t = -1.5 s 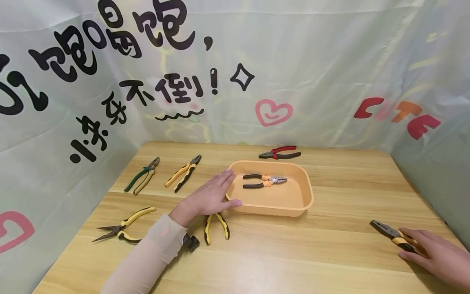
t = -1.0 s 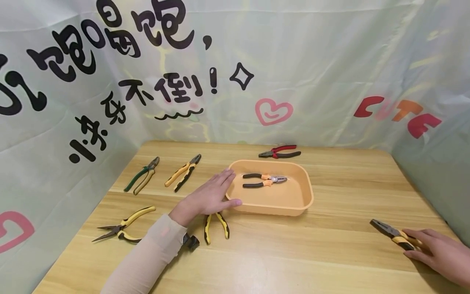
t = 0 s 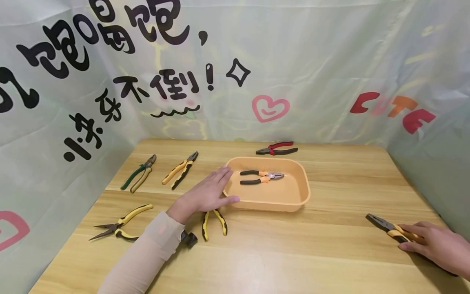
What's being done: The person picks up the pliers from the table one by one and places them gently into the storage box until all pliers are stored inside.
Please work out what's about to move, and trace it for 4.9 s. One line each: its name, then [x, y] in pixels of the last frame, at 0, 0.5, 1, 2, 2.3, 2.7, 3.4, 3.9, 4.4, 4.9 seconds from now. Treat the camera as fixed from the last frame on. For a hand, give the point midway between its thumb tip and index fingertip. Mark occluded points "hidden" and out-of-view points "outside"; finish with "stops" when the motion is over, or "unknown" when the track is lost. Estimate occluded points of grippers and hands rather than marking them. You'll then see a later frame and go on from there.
yellow and black combination pliers: [398, 233] [385, 224] [384, 224] [377, 220] [376, 219] [374, 216] [370, 207] [368, 198] [365, 188] [354, 181]
right hand: [407, 239] [392, 228] [392, 227] [384, 223] [382, 223] [383, 220] [377, 212] [374, 204] [372, 194] [361, 188]

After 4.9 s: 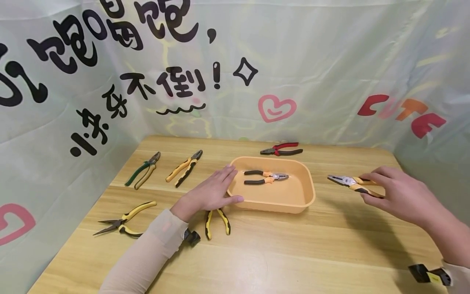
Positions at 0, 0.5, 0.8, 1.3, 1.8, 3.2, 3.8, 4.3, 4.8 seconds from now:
yellow and black combination pliers: [361, 185] [347, 183] [339, 183] [327, 182] [317, 184] [293, 183] [285, 184] [278, 187] [273, 188]
right hand: [367, 192] [353, 189] [344, 187] [332, 186] [321, 186] [296, 185] [288, 186] [280, 188] [276, 189]

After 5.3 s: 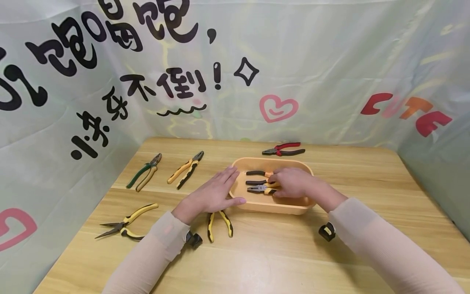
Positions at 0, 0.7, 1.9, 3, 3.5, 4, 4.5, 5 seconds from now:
right hand: [276, 191] [276, 190] [280, 179] [286, 160] [287, 154] [293, 148] stops

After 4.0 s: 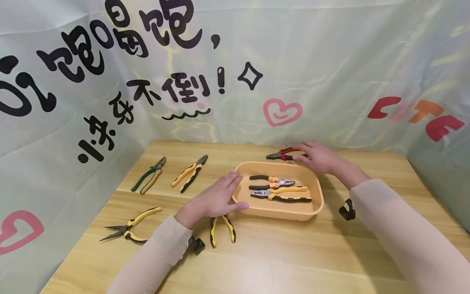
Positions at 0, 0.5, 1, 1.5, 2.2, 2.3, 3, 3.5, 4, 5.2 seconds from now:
red and black pliers: [286, 154] [286, 154] [286, 154] [286, 154] [287, 154] [287, 154] [291, 156] [297, 158] [304, 159] [312, 154]
right hand: [297, 152] [298, 153] [296, 152] [293, 152] [291, 155] [292, 155] [295, 157] [303, 159] [309, 160] [319, 156]

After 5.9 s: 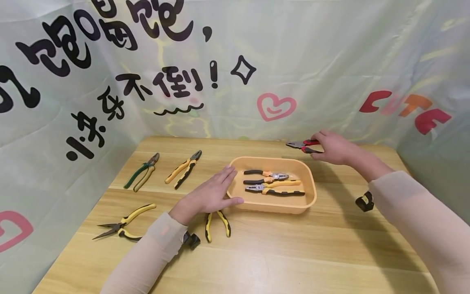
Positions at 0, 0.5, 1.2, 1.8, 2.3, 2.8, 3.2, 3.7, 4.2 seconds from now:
red and black pliers: [308, 146] [310, 146] [308, 150] [304, 160] [300, 168] [296, 176] [292, 183] [287, 189] [282, 191]
right hand: [316, 148] [320, 148] [318, 153] [311, 162] [308, 170] [303, 179] [300, 184] [295, 191] [289, 191]

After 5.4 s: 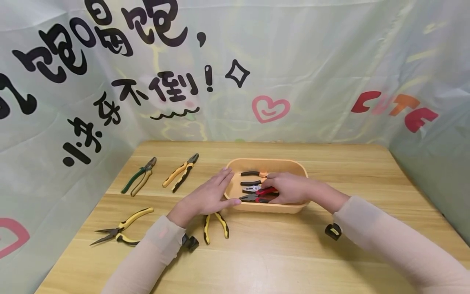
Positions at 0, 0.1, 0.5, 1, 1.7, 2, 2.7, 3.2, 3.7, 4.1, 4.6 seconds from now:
right hand: [268, 198] [269, 198] [268, 199] [270, 199] [271, 196] [273, 189] [286, 183] [294, 185] [303, 187] [306, 189] [306, 190]

